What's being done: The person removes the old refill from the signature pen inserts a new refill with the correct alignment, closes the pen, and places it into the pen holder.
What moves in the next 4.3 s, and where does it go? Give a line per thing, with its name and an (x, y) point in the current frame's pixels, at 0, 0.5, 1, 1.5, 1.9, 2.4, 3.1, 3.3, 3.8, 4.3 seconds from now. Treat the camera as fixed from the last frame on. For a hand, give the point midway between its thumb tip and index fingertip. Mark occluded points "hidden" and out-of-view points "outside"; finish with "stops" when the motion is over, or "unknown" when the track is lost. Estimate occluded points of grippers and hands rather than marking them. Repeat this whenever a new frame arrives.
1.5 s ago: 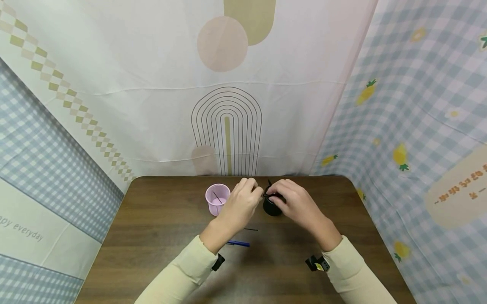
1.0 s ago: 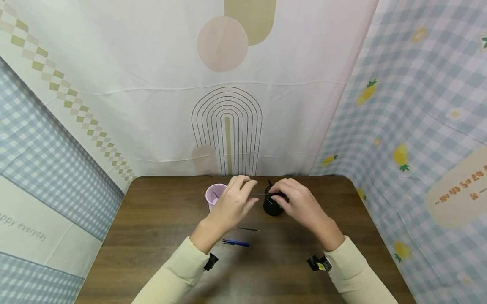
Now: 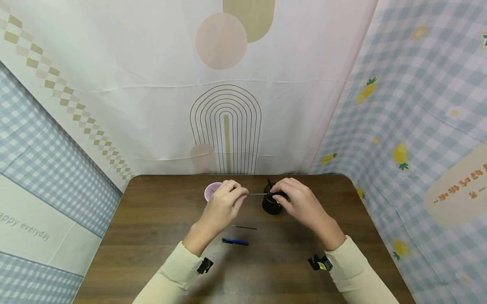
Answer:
left hand: (249, 194) (250, 193) (251, 193) (255, 194) (257, 194) (258, 193) (248, 191) (246, 190) (241, 190) (240, 202)

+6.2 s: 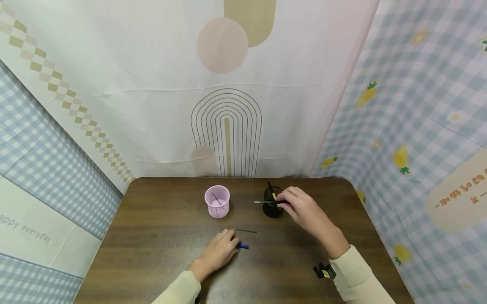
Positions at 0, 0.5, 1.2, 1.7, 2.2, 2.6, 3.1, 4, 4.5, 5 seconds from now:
blue pen barrel: (239, 246) (238, 245) (239, 246) (238, 241) (234, 226) (232, 219) (233, 209) (241, 204) (243, 204) (248, 204)
left hand: (240, 246) (237, 246) (237, 245) (236, 238) (231, 226) (229, 219) (231, 209) (238, 203) (239, 203) (242, 202)

